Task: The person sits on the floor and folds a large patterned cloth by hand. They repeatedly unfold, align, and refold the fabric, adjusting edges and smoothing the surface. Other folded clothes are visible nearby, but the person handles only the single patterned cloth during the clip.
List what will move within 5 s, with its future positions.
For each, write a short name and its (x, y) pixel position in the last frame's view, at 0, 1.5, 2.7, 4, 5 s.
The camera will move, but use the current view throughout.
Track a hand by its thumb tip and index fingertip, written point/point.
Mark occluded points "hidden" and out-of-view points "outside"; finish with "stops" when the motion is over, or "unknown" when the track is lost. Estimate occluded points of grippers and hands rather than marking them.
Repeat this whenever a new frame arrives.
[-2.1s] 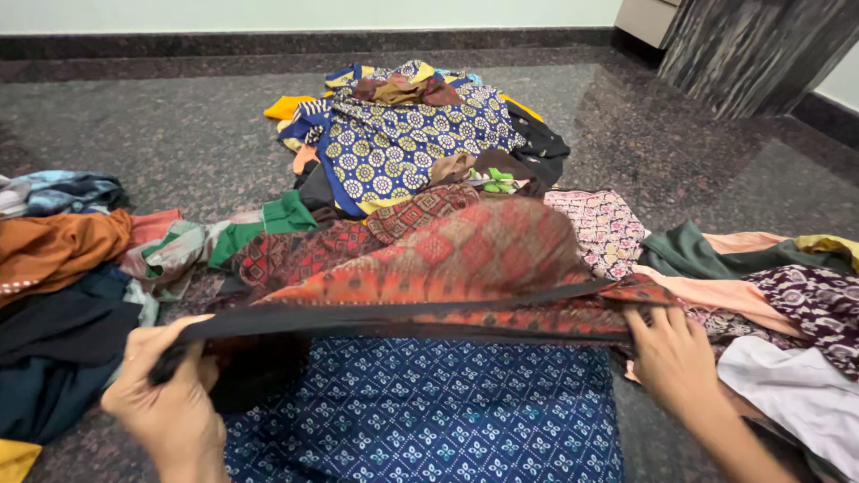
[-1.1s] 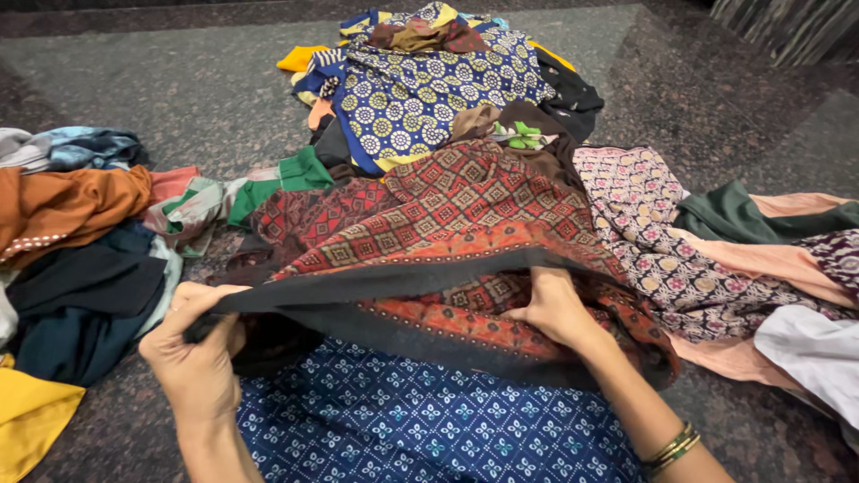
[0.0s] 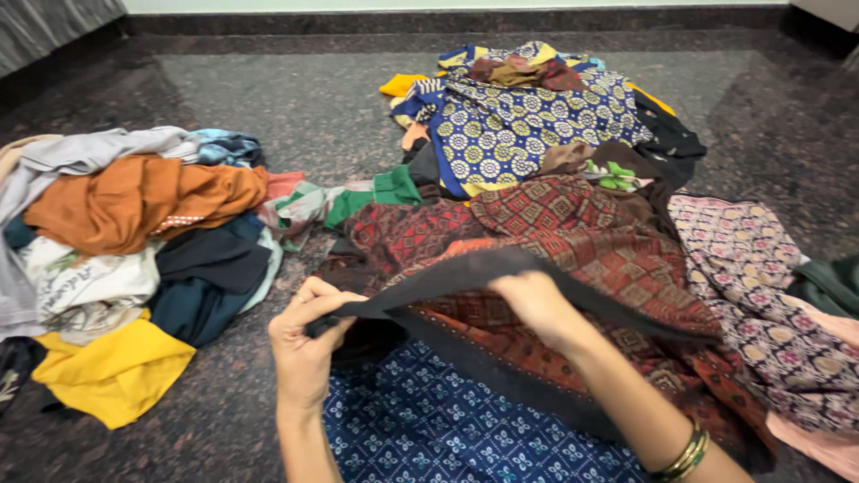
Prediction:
red patterned cloth with black border: (537, 262) (533, 258) (539, 270) (528, 274) (513, 271)
left hand: (362, 316)/(360, 296) (372, 320)/(371, 309) (366, 305)/(362, 290) (372, 329)/(371, 310) (366, 322)/(363, 318)
right hand: (490, 278)/(477, 274) (474, 286)/(468, 277) (494, 318)/(494, 302) (438, 332)/(427, 303) (444, 308)/(441, 304)

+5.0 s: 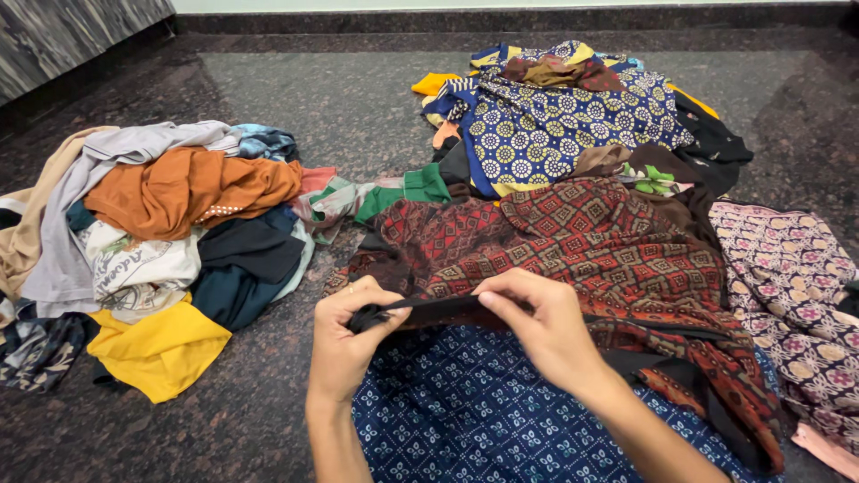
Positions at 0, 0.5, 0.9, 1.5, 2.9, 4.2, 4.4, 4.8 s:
red patterned cloth with black border: (557, 266) (565, 270) (558, 259) (579, 262) (571, 246) (559, 274) (558, 259) (536, 267)
left hand: (409, 311)/(406, 306) (414, 321)/(415, 304) (398, 332)/(401, 310) (430, 277)/(427, 260) (391, 133)/(387, 127) (334, 282)/(334, 283) (341, 279)/(342, 282) (340, 285)/(339, 281)
right hand: (486, 300)/(482, 297) (495, 319)/(495, 307) (627, 263)/(628, 250) (750, 331)/(752, 317) outside (773, 338)/(768, 334) (627, 339)/(632, 352) (583, 289)/(585, 286)

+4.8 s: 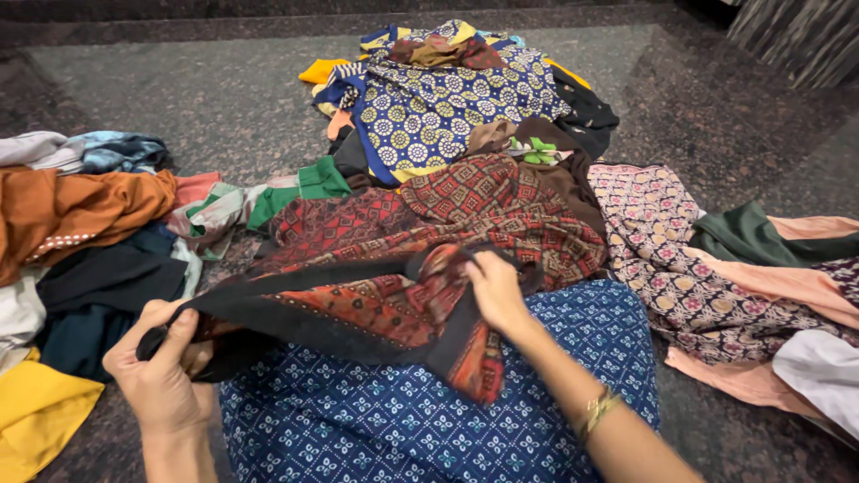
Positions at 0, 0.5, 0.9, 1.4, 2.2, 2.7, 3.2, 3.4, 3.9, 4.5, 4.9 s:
red patterned cloth with black border: (416, 255) (409, 246) (420, 153) (445, 245) (446, 241) (419, 249) (418, 244) (424, 248) (463, 250) (468, 242) (458, 246)
left hand: (191, 312)/(188, 308) (172, 283)/(164, 279) (59, 34)/(44, 33) (243, 257)/(234, 248) (226, 236)/(216, 230) (192, 216)/(183, 207) (191, 220)/(183, 210) (176, 226)/(164, 217) (358, 304)/(356, 290) (357, 298)/(355, 281) (353, 302)/(351, 285)
right hand: (469, 268)/(473, 264) (564, 220)/(562, 218) outside (661, 323)/(641, 299) (667, 234)/(681, 239) (618, 236)/(632, 241) (619, 203)/(629, 200) (701, 192)/(712, 187) (684, 369)/(693, 367) (504, 333)/(515, 303) (519, 330)/(522, 308)

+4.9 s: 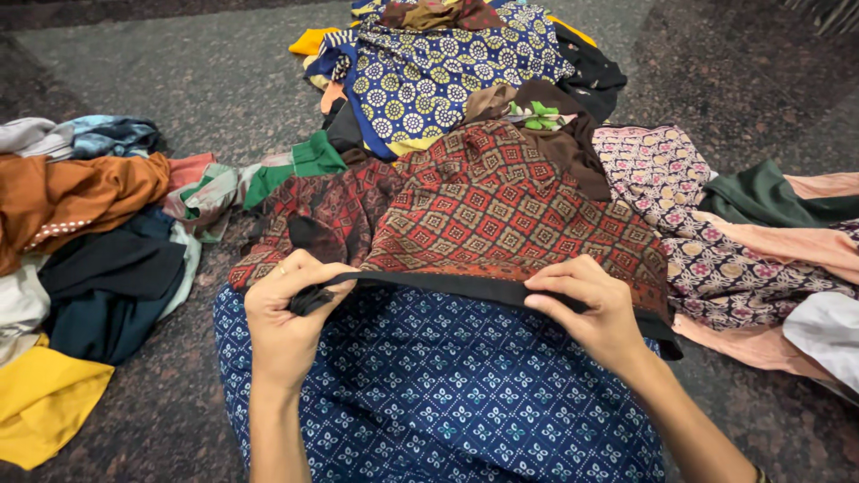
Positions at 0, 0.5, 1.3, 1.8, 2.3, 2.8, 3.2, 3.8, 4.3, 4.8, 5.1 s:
red patterned cloth with black border: (463, 221) (463, 222) (451, 220) (451, 221) (446, 221) (440, 224) (439, 223) (437, 225) (430, 221) (421, 231) (421, 229)
left hand: (353, 285)/(350, 267) (353, 289)/(351, 270) (350, 308)/(347, 287) (347, 311)/(345, 290) (337, 306)/(333, 286) (324, 316)/(324, 291) (323, 321)/(319, 298) (323, 328)/(318, 309) (320, 337)/(317, 323) stops
right hand: (530, 307)/(532, 283) (553, 267)/(547, 252) (492, 319)/(502, 272) (529, 253)/(531, 240) (551, 236)/(554, 219) (561, 246)/(568, 211) (534, 275)/(554, 230) (445, 284)/(437, 261) (433, 246)/(432, 252) (433, 231)/(431, 220) (378, 307)/(392, 242)

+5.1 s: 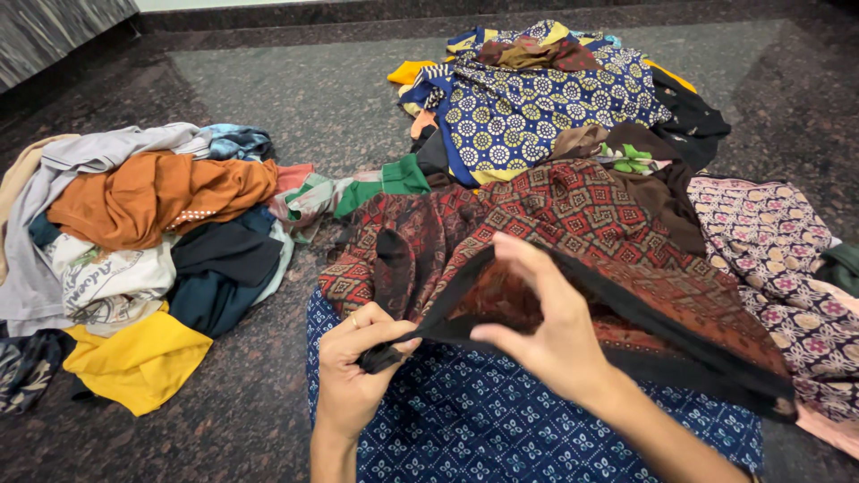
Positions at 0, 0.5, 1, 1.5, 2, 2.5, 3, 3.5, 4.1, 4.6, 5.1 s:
red patterned cloth with black border: (530, 255) (532, 256) (529, 261) (531, 265) (538, 275) (541, 277) (540, 272) (538, 285) (549, 275) (560, 264) (551, 267)
left hand: (418, 342)/(415, 325) (414, 349)/(412, 330) (412, 366)/(411, 342) (395, 380)/(389, 352) (387, 380)/(391, 343) (377, 388)/(387, 346) (353, 393)/(352, 357) (363, 403)/(364, 368) (351, 378)/(351, 345) (399, 334)/(403, 299) (443, 333)/(436, 309)
right hand: (481, 322)/(503, 263) (485, 297)/(479, 286) (489, 336)/(477, 317) (460, 397)/(456, 317) (472, 398)/(455, 374) (426, 388)/(431, 302) (424, 406)/(430, 288) (424, 436)/(395, 355) (441, 381)/(425, 321) (525, 289)/(509, 274) (668, 283)/(660, 267)

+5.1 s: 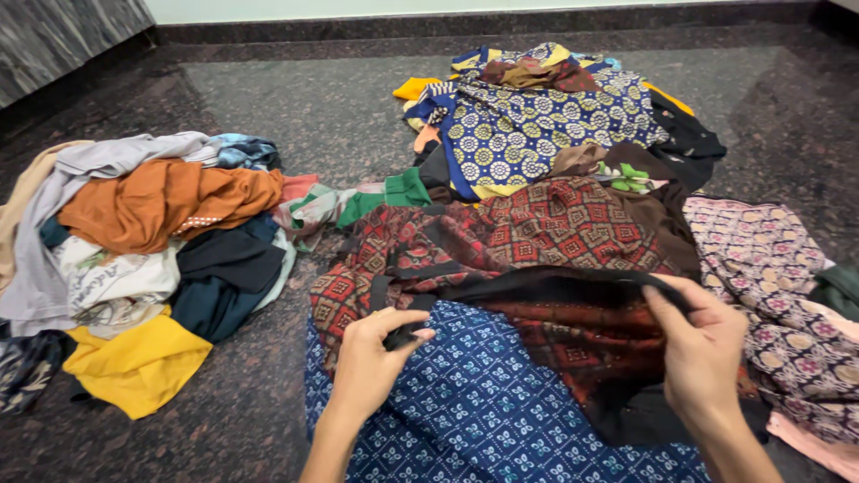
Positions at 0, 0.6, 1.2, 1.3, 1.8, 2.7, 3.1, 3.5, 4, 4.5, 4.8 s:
red patterned cloth with black border: (537, 275) (536, 267) (575, 257) (621, 251) (602, 278) (575, 267) stops
left hand: (433, 337)/(427, 313) (519, 299)/(520, 280) (358, 217)/(371, 175) (393, 241)/(409, 202) (477, 305)/(481, 289) (466, 345)/(470, 324) (457, 345)/(459, 324) (455, 342)/(456, 323) (459, 341)/(459, 321) (462, 336)/(459, 323) (459, 333)/(456, 324)
right hand: (648, 291)/(641, 277) (631, 295)/(621, 282) (833, 222)/(831, 192) outside (661, 362)/(670, 329) (577, 305)/(572, 296) (581, 321)/(574, 315) (528, 365)/(537, 333) (521, 345)/(524, 322) (533, 348)/(540, 321) (547, 330)/(545, 306)

